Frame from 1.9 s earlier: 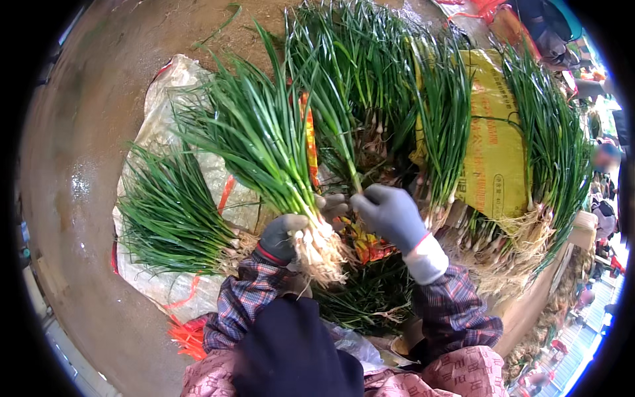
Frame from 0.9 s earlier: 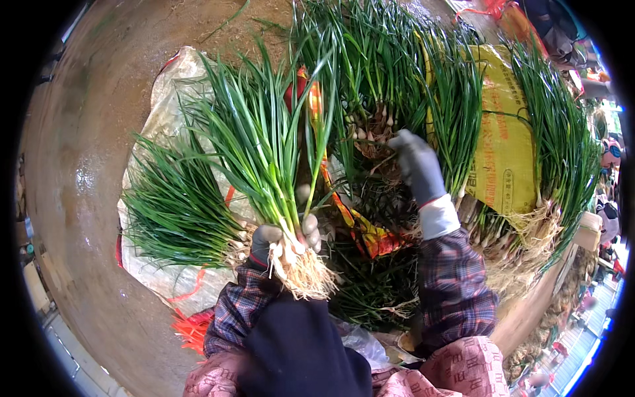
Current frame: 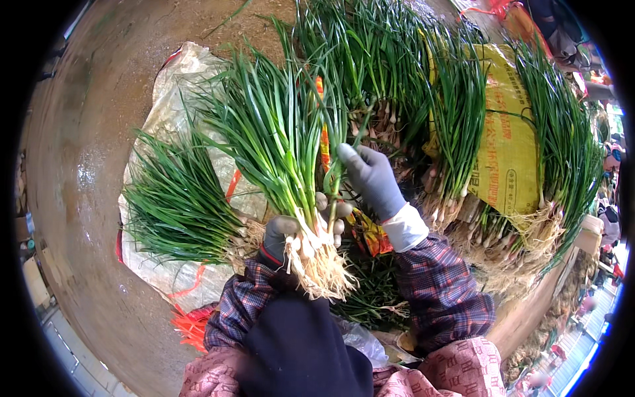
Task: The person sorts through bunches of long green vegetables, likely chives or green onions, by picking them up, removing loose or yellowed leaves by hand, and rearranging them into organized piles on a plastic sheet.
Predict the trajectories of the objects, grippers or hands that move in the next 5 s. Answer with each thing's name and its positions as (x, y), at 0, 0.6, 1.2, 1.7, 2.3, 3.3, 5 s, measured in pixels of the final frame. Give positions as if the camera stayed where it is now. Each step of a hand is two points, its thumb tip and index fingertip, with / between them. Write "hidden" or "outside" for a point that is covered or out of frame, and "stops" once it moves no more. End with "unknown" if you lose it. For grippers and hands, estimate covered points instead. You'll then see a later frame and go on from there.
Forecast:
large bunch of green garlic: (286, 167) (283, 164) (288, 168) (295, 166) (302, 168) (298, 167) (310, 148)
left hand: (294, 228)/(323, 200) (291, 228)/(319, 206) (296, 228)/(339, 200) (299, 223)/(323, 223) (304, 227)/(341, 194) (308, 224)/(337, 180) (331, 211)/(360, 194)
right hand: (341, 148)/(339, 163) (333, 160)/(325, 168) (411, 285)/(406, 278) (332, 228)/(329, 219) (394, 274)/(381, 260) (380, 250)/(385, 248) (398, 204)/(407, 215)

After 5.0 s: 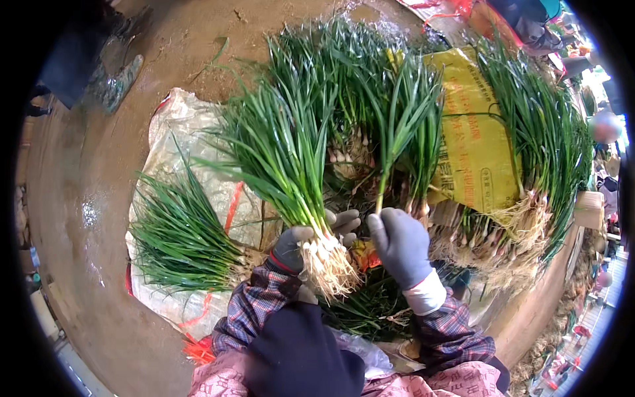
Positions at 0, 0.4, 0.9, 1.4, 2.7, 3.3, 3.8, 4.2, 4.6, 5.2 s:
large bunch of green garlic: (288, 179) (295, 179) (284, 183) (301, 189) (285, 190) (289, 176) (250, 149) (225, 135) (271, 152) (287, 154)
left hand: (312, 231)/(337, 214) (301, 234)/(331, 219) (292, 236)/(316, 220) (301, 243)/(328, 234) (315, 251)/(329, 232) (311, 230)/(331, 211) (269, 162)/(289, 136) (279, 148)/(283, 135) (314, 162)/(339, 160) (322, 155)/(337, 148)
right hand: (372, 218)/(384, 227) (365, 198)/(369, 204) (394, 168)/(383, 182) (538, 155)/(542, 153) (410, 166)/(407, 191) (318, 249)/(324, 203) (392, 317)/(389, 308) (331, 247)/(332, 243) (336, 201)/(340, 197) (396, 318)/(394, 301)

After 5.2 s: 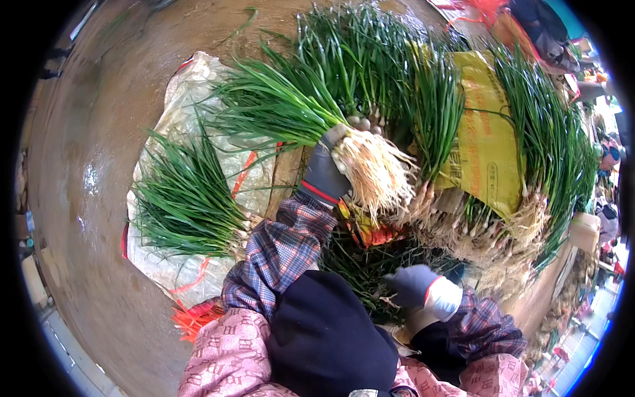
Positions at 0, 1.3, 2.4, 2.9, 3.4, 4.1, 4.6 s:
large bunch of green garlic: (308, 121) (198, 140) (171, 233) (191, 232) (179, 220) hidden hidden
small bundle of green garlic: (437, 124) (437, 124) (437, 124) (437, 124) (437, 124) (437, 124) (362, 105)
left hand: (342, 126)/(356, 122) (207, 182)/(207, 169) (201, 258)/(205, 237) (218, 263)/(224, 257) (246, 243)/(230, 222) (341, 203)/(343, 188) (342, 145)/(357, 150)
right hand: (392, 299)/(392, 282) (325, 231)/(322, 215) (350, 242)/(343, 225) (300, 223)/(298, 219) (282, 193)/(281, 184) (399, 216)/(410, 204) (374, 167)/(383, 142)

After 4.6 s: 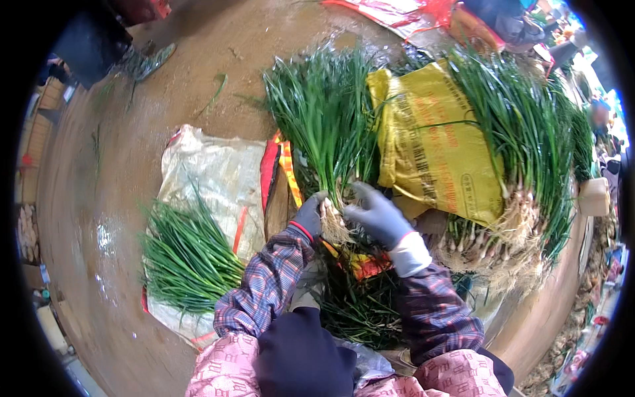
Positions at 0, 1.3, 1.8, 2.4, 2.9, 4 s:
thin bunch of green garlic: hidden (293, 183) (299, 199) (300, 198) (238, 193) (293, 204)
left hand: (324, 191)/(340, 193) (292, 216)/(292, 211) (299, 232)/(308, 244) (298, 237)/(308, 237) (259, 188)/(263, 214) (306, 228)/(310, 248)
right hand: (350, 208)/(358, 182) (373, 194)/(379, 180) (296, 218)/(311, 223) (309, 204)/(311, 218) (345, 194)/(361, 197) (353, 172)/(349, 184)

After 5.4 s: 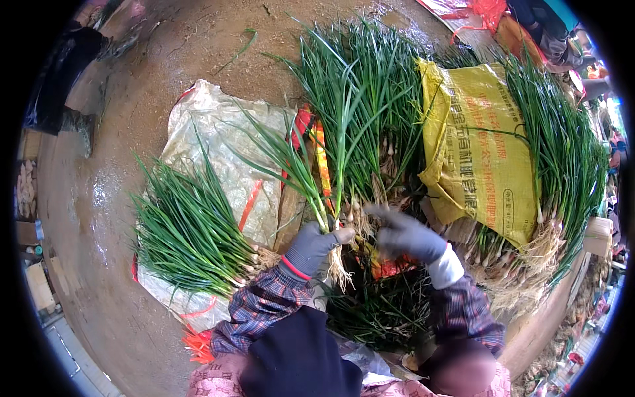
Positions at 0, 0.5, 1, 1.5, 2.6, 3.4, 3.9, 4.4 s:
thin bunch of green garlic: (319, 184) (327, 182) (327, 183) (292, 179) (312, 186) (298, 169) (300, 169) (323, 183)
left hand: (350, 231)/(350, 229) (353, 225)/(355, 223) (330, 214)/(349, 230) (275, 222)/(291, 242) (341, 218)/(354, 225) (330, 196)/(335, 203) (333, 197)/(338, 202) (353, 221)/(360, 221)
right hand: (380, 240)/(367, 220) (342, 187)/(347, 200) (393, 291)/(397, 291) (343, 234)/(340, 232) (364, 188)/(356, 203) (360, 160)/(370, 167) (363, 153)/(360, 163) (354, 190)/(349, 193)

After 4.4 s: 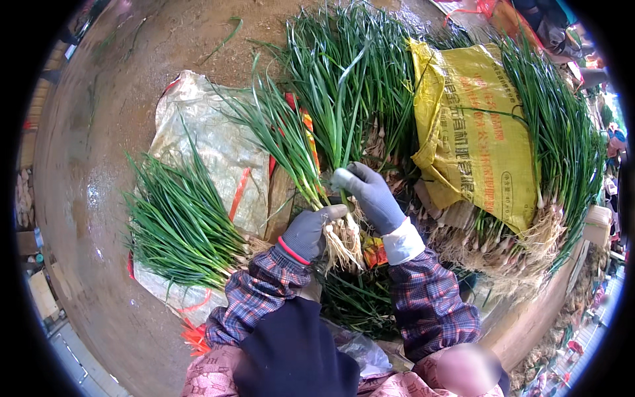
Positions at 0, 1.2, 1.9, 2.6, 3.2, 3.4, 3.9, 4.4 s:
thin bunch of green garlic: (308, 169) (308, 158) (301, 163) (302, 170) (300, 171) (286, 168) (307, 173) (271, 176)
left hand: (341, 207)/(348, 207) (338, 198)/(345, 191) (323, 203)/(333, 194) (333, 202)/(333, 199) (321, 214)/(327, 209) (307, 204)/(318, 192) (332, 216)/(336, 214) (285, 219)/(293, 210)
right hand: (339, 174)/(336, 178) (364, 158)/(372, 170) (420, 165)/(408, 160) (345, 164)/(343, 171) (342, 185)/(348, 185) (357, 179)/(368, 179) (336, 183)/(348, 185) (378, 181)/(375, 185)

